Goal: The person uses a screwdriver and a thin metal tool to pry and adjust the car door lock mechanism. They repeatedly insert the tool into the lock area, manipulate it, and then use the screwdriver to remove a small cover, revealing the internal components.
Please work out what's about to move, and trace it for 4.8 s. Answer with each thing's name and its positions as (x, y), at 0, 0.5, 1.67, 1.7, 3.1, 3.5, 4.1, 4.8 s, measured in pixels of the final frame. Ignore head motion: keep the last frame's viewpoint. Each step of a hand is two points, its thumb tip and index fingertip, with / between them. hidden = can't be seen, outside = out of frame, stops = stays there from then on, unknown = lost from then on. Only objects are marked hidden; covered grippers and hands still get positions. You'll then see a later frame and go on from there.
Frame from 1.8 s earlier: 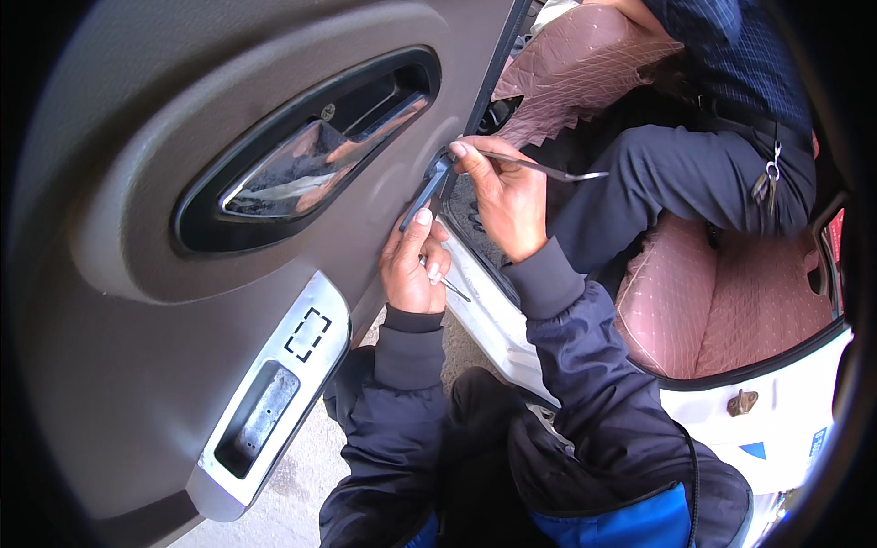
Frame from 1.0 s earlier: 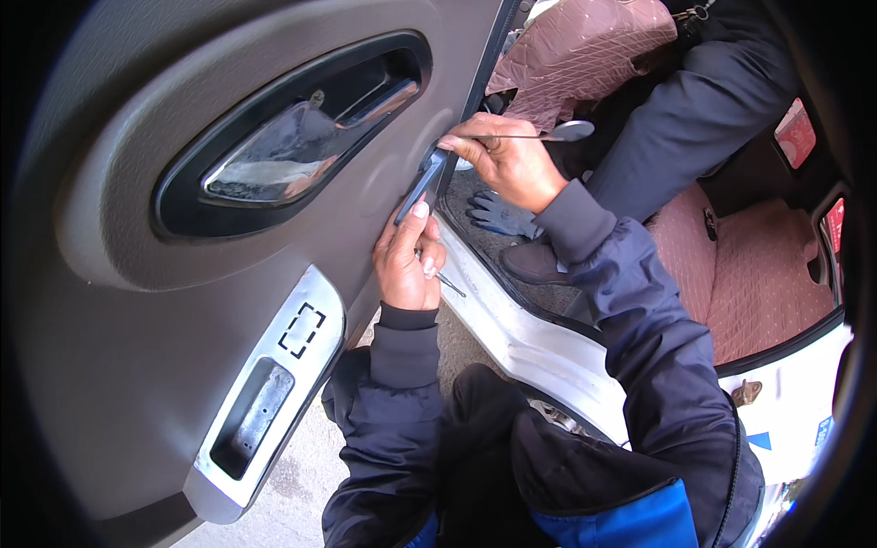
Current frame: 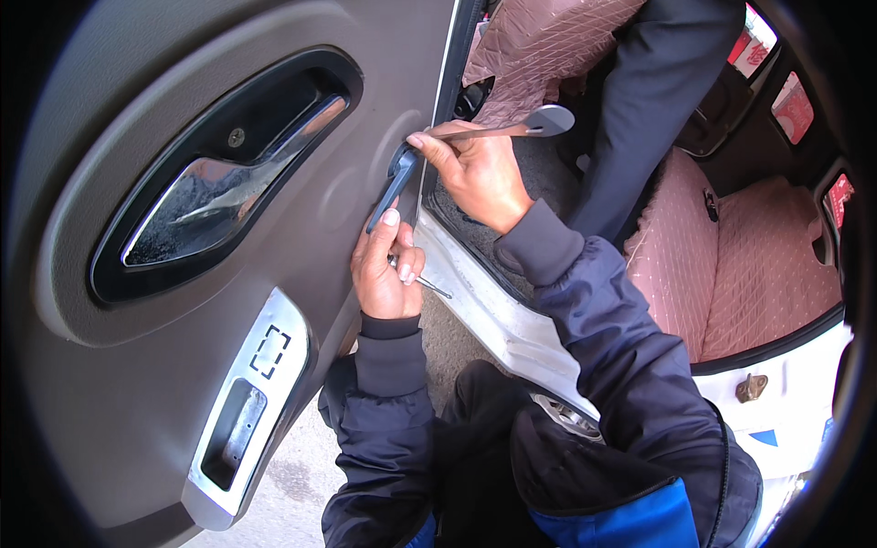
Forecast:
flat metal forked pry tool: (491, 132) (500, 176) (504, 128) (507, 134) (497, 187) (506, 168) (497, 103) (508, 145)
right hand: (418, 140)/(423, 140) (442, 148)/(424, 153) (426, 135)/(423, 149) (427, 136)/(424, 150) (439, 153)/(432, 145) (437, 146)/(427, 142) (431, 123)/(425, 138) (440, 137)/(431, 137)

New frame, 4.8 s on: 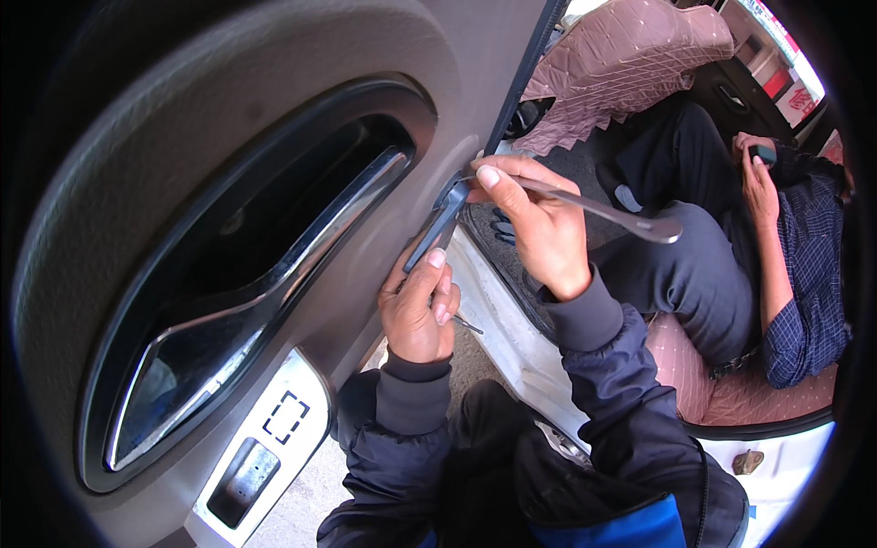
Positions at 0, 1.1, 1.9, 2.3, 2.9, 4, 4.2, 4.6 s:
flat metal forked pry tool: (565, 197) (578, 174) (568, 181) (557, 232) (542, 200) (540, 200) (537, 201) (523, 217)
small metal screwdriver: (455, 318) (457, 319) (461, 314) (466, 318) (456, 284) stops
left hand: (429, 253)/(440, 230) (432, 253)/(441, 230) (428, 249)/(441, 236) (417, 246)/(442, 233) (423, 220)/(435, 204) stops
right hand: (491, 177)/(479, 171) (499, 173)/(491, 163) (485, 168)/(476, 172) (498, 186)/(486, 174) (492, 156)/(478, 149) (488, 155)/(476, 148) (492, 156)/(477, 149) (490, 165)/(478, 154)

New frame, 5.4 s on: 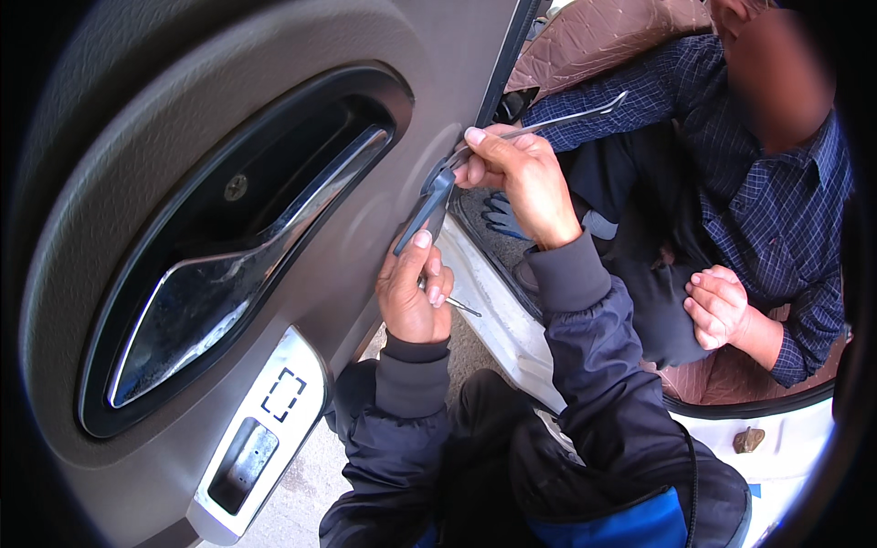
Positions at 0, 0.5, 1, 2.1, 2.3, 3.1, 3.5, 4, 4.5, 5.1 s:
flat metal forked pry tool: (537, 126) (536, 198) (551, 323) (480, 419) (513, 430) (570, 404) (440, 389) (449, 398) (495, 390) (474, 428)
small metal screwdriver: (449, 300) (452, 298) (450, 310) (450, 448) (450, 461) (408, 463) (383, 462) (335, 480) (393, 472) hidden
left hand: (417, 234)/(429, 219) (416, 233)/(431, 216) (403, 240)/(432, 224) (421, 402)/(451, 412) (418, 417)/(442, 428) (428, 430)/(445, 425) (355, 436)/(376, 418) (303, 449)/(310, 432) (355, 444)/(374, 430) (450, 421)/(461, 407)
right hand: (478, 133)/(466, 159) (496, 166)/(472, 165) (494, 312)/(478, 303) (522, 431)/(515, 430) (555, 421)/(542, 425) (538, 435)/(511, 441) (445, 423)/(438, 433) (450, 422)/(445, 438) (499, 413)/(490, 427) (507, 447)/(495, 454)

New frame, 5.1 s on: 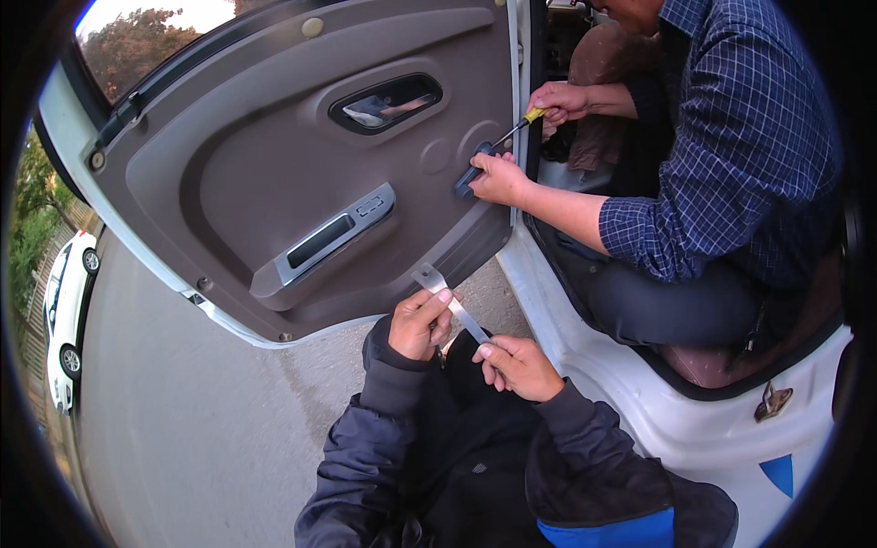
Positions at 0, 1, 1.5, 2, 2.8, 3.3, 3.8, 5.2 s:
flat metal forked pry tool: (463, 316) (480, 297) (485, 304) (483, 296) (519, 262) (553, 237) (575, 227) (515, 274)
small metal screwdriver: hidden (470, 328) (472, 332) (472, 326) (450, 269) (467, 221) (468, 216) (453, 276)
left hand: (445, 293)/(459, 298) (471, 271)/(493, 282) (478, 278)/(498, 287) (475, 272)/(497, 282) (449, 209)/(473, 221) (454, 148)/(466, 181) (458, 146)/(464, 181) (453, 232)/(472, 248)
right hand: (485, 348)/(478, 362) (484, 322)/(483, 340) (484, 323)/(485, 339) (481, 314)/(482, 332) (501, 277)/(498, 270) (512, 236)/(506, 234) (534, 224)/(540, 210) (489, 263)/(485, 286)

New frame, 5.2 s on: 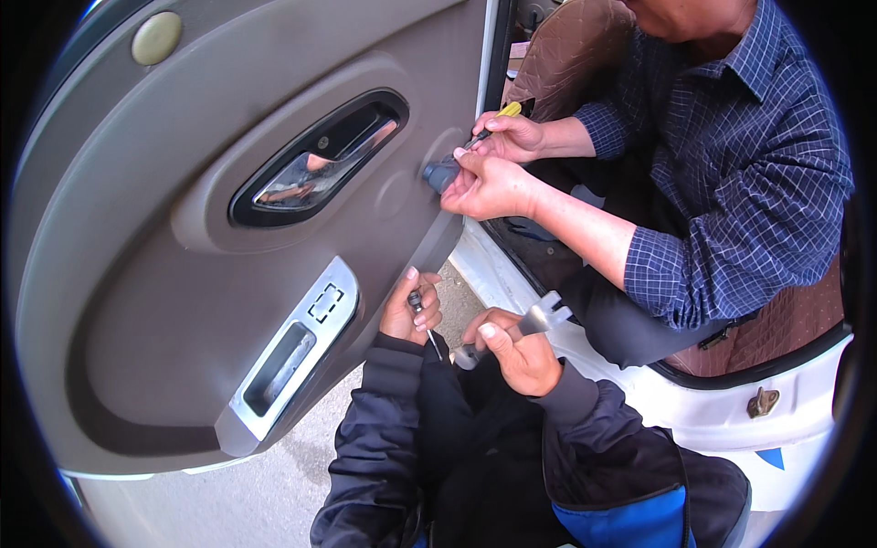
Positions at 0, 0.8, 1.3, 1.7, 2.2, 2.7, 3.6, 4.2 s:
flat metal forked pry tool: (514, 330) (462, 348) (477, 355) (498, 361) (478, 377) (484, 379) (639, 291) (676, 254)
small metal screwdriver: (423, 321) (429, 324) (429, 324) (438, 310) (434, 330) (434, 328) (458, 320) (459, 340)
left hand: (412, 270)/(437, 282) (424, 273)/(441, 281) (425, 272)/(440, 281) (439, 268)/(454, 279) (433, 276)/(448, 285) (431, 273)/(447, 283) (465, 262)/(475, 275) (470, 268)/(474, 281)
right hand: (486, 327)/(478, 343) (459, 358)/(465, 359) (479, 365)/(483, 371) (492, 372)/(493, 377) (484, 392)/(490, 393) (484, 392)/(487, 389) (655, 275)/(598, 288) (696, 250)/(675, 239)

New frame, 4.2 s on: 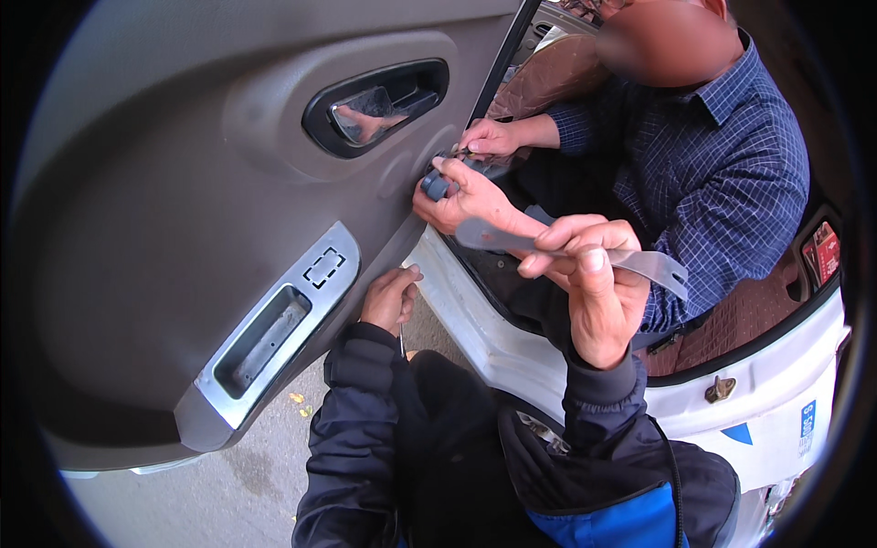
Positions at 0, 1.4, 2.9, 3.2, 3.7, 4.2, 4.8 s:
flat metal forked pry tool: (573, 255) (476, 295) (384, 311) (439, 291) (401, 302) (446, 265) (446, 252)
small metal screwdriver: (401, 333) (411, 315) (371, 301) (432, 273) (378, 294) (372, 295) (382, 287)
left hand: (414, 269)/(418, 281) (434, 283)/(440, 292) (368, 298)/(373, 281) (360, 286)/(372, 274) (371, 281)/(378, 273) (375, 281)/(381, 275) (385, 271)/(388, 274)
right hand: (590, 252)/(573, 243) (469, 298)/(460, 300) (381, 326)/(385, 338) (430, 288)/(423, 296) (397, 304)/(393, 314) (446, 262)/(445, 242) (443, 252)/(439, 233)

